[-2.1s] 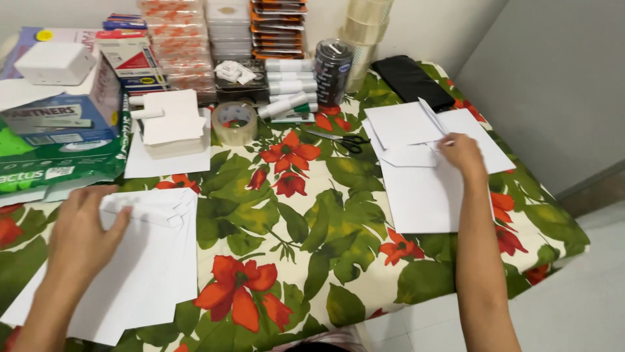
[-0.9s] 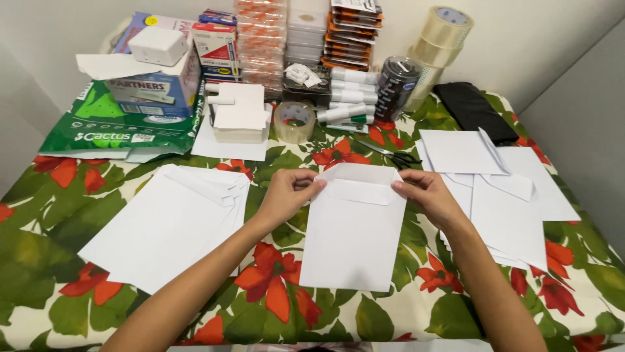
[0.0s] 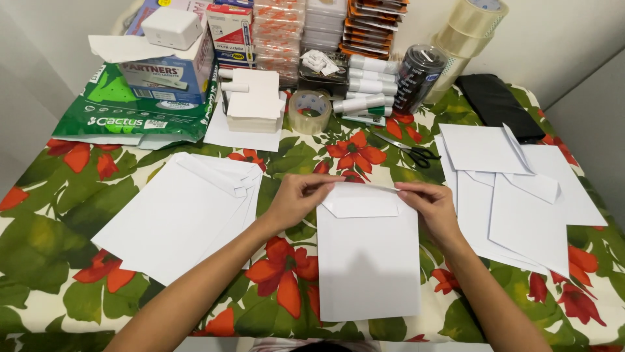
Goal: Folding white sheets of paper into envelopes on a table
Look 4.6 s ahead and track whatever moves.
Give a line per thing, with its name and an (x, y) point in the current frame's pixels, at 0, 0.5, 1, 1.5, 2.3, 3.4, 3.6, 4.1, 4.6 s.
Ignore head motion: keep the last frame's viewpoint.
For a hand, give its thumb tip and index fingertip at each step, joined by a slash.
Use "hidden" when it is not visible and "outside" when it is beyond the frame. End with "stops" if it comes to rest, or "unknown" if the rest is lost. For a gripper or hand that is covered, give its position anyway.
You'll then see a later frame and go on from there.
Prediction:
white folded paper envelope: (367, 251) (356, 266) (352, 267) (351, 267) (351, 272) (348, 282) (348, 281) (356, 276) (353, 267)
left hand: (331, 188)/(341, 179) (344, 205)/(350, 205) (344, 211)/(349, 205) (341, 212)/(346, 208) (339, 212)/(344, 213) (341, 218)/(344, 224) (341, 219)/(345, 226) (339, 213)/(343, 215) (334, 201)/(339, 201)
right hand: (398, 195)/(400, 184) (389, 210)/(385, 201) (356, 217)/(350, 214) (357, 214)/(352, 215) (378, 212)/(372, 210) (372, 229)/(367, 223) (374, 232)/(369, 225) (382, 227)/(377, 220) (385, 220)/(383, 213)

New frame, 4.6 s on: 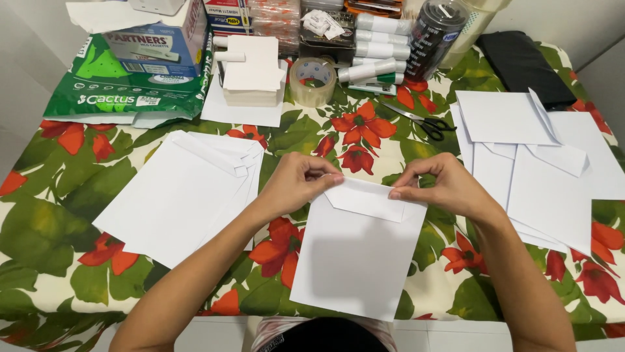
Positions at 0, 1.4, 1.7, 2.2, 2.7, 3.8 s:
white folded paper envelope: (358, 248) (357, 212) (364, 214) (404, 234) (393, 232) (390, 231)
left hand: (338, 179)/(344, 180) (325, 146)/(333, 145) (333, 155)/(337, 147) (345, 206)/(349, 173) (345, 232)/(345, 195) (335, 239)/(337, 205)
right hand: (393, 198)/(391, 192) (407, 150)/(401, 148) (411, 151)/(408, 147) (400, 162)/(400, 149) (354, 212)/(345, 195) (350, 192)/(353, 190)

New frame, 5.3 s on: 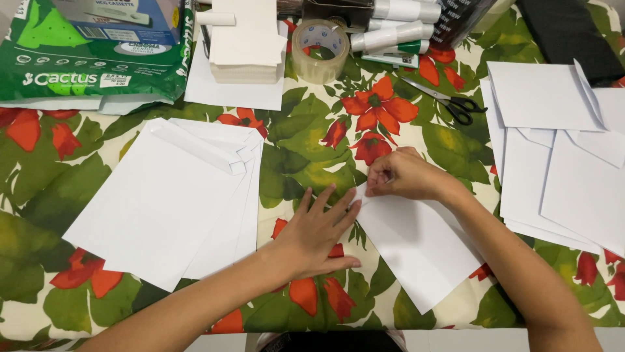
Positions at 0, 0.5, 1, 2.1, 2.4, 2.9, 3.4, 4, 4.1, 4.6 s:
white folded paper envelope: (420, 240) (419, 240) (419, 239) (430, 239) (456, 253) (440, 241) (425, 232) (421, 237) (418, 236) (423, 227)
left hand: (362, 266)/(356, 207) (358, 267)/(355, 208) (358, 267)/(356, 207) (414, 185)/(411, 172) (442, 199)/(442, 181) (444, 176)/(441, 183) (427, 168)/(431, 176) (437, 183)/(435, 186) (439, 183)/(434, 184) (421, 152)/(422, 172)
right hand: (368, 197)/(371, 193) (369, 195)/(371, 191) (368, 194)/(371, 191) (434, 182)/(435, 168) (472, 196)/(467, 184) (472, 181)/(466, 172) (457, 170)/(453, 160) (453, 182)/(453, 169) (450, 179)/(445, 171) (456, 163)/(449, 160)

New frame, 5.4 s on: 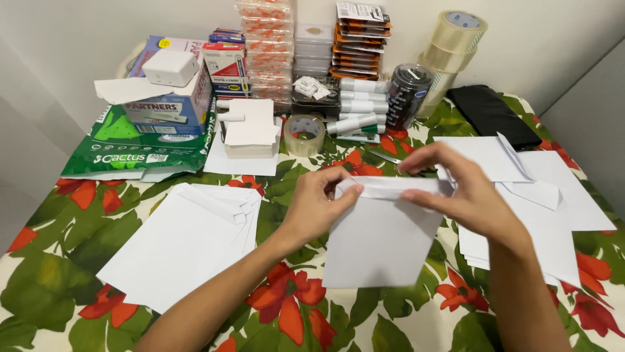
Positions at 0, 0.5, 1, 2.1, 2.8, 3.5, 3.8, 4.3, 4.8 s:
white folded paper envelope: (383, 229) (389, 221) (377, 217) (410, 246) (384, 249) stops
left hand: (360, 187)/(351, 198) (346, 175)/(339, 189) (333, 173)/(331, 182) (340, 225)/(337, 223) (341, 322)/(342, 260) stops
right hand: (405, 195)/(404, 167) (435, 182)/(442, 168) (433, 167)/(441, 171) (411, 182)/(439, 169) (343, 218)/(344, 203) (347, 217)/(345, 200) (341, 240)/(356, 181) (350, 219)/(350, 208) (347, 224)/(358, 208)

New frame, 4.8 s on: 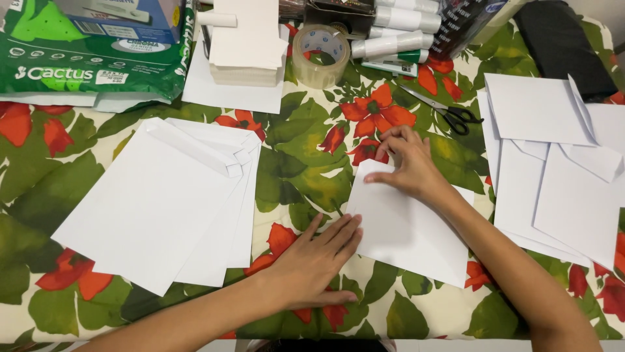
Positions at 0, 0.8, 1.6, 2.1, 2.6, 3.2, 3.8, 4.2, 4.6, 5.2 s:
white folded paper envelope: (409, 222) (410, 224) (369, 241) (403, 211) (409, 194) (383, 213) (394, 262) (370, 281) (383, 249) (450, 243)
left hand: (357, 300)/(359, 231) (351, 246)/(349, 203) (318, 196)/(307, 215) (355, 164)/(347, 170) (378, 132)/(366, 142) (411, 142)/(388, 155) (465, 225)/(440, 211) (450, 211)/(436, 217) (433, 194)/(414, 216) (359, 233)/(368, 198)
right hand: (366, 182)/(380, 162) (399, 171)/(404, 150) (409, 182)/(411, 174) (454, 168)/(459, 160) (538, 117)/(498, 119) (457, 179)/(457, 174) (456, 220)/(461, 216) (451, 242)/(450, 239) (457, 244)/(457, 233) (455, 177)/(454, 148)

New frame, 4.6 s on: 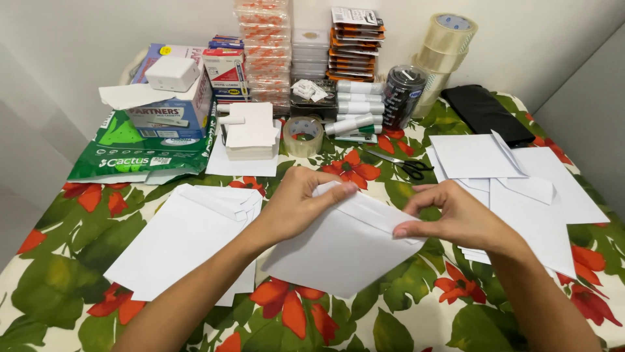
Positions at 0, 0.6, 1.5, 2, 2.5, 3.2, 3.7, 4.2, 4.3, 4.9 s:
white folded paper envelope: (342, 238) (401, 243) (386, 254) (384, 253) (383, 252) (383, 250) stops
left hand: (355, 188)/(351, 205) (331, 238)/(337, 217) (341, 301)/(341, 254) (341, 300)/(340, 254) (341, 299)/(339, 253) (343, 272)/(344, 245) (340, 267)/(343, 246) (338, 269)/(342, 248) (340, 269)/(344, 245) (354, 294)/(340, 254)
right hand: (396, 234)/(397, 228) (398, 198)/(394, 179) (359, 215)/(361, 210) (357, 218)/(360, 212) (358, 217)/(361, 212) (358, 226)/(350, 214) (362, 252)/(347, 236) (365, 222)/(358, 203) (361, 235)/(350, 214) (355, 239)/(351, 212)

